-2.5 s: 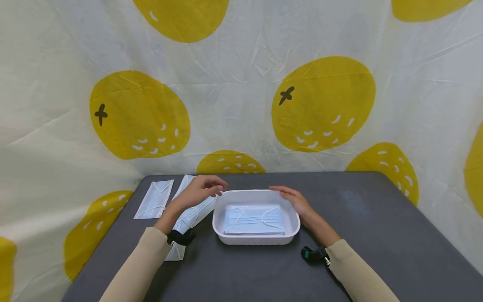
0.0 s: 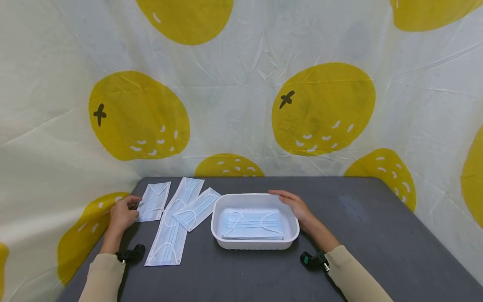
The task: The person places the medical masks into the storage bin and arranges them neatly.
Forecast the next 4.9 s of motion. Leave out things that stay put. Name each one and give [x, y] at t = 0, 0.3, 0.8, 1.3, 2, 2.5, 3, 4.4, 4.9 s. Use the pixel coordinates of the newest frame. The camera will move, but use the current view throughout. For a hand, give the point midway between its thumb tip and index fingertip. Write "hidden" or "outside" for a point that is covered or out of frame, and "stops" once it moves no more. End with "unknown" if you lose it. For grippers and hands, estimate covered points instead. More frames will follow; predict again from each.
light blue medical mask: [152, 201] [153, 202] [150, 201] [151, 201] [147, 204] [147, 208] [146, 210] [147, 194] [152, 191]
left hand: [142, 208] [141, 208] [139, 209] [136, 208] [141, 204] [145, 209] [146, 208] [147, 192] [152, 188]

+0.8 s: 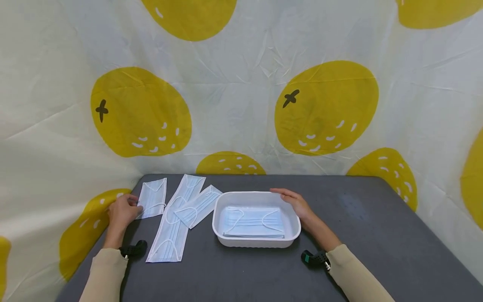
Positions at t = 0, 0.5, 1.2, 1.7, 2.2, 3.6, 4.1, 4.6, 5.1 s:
light blue medical mask: [152, 198] [152, 198] [149, 201] [148, 205] [148, 207] [149, 191] [154, 188] [161, 186] [165, 185]
left hand: [140, 206] [137, 205] [142, 201] [146, 206] [147, 205] [148, 189] [153, 185] [160, 183] [165, 181]

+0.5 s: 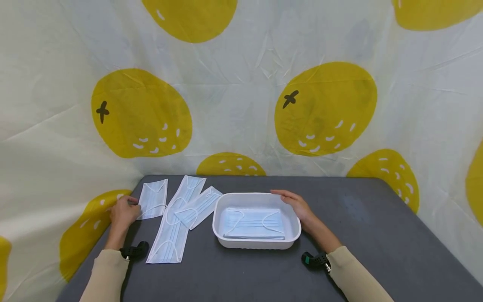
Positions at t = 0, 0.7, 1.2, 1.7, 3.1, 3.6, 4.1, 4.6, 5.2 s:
light blue medical mask: [152, 199] [149, 202] [149, 206] [148, 208] [149, 192] [154, 189] [161, 187] [165, 186] [173, 184]
left hand: [138, 205] [143, 202] [146, 207] [148, 205] [149, 190] [154, 186] [160, 184] [165, 182] [173, 181]

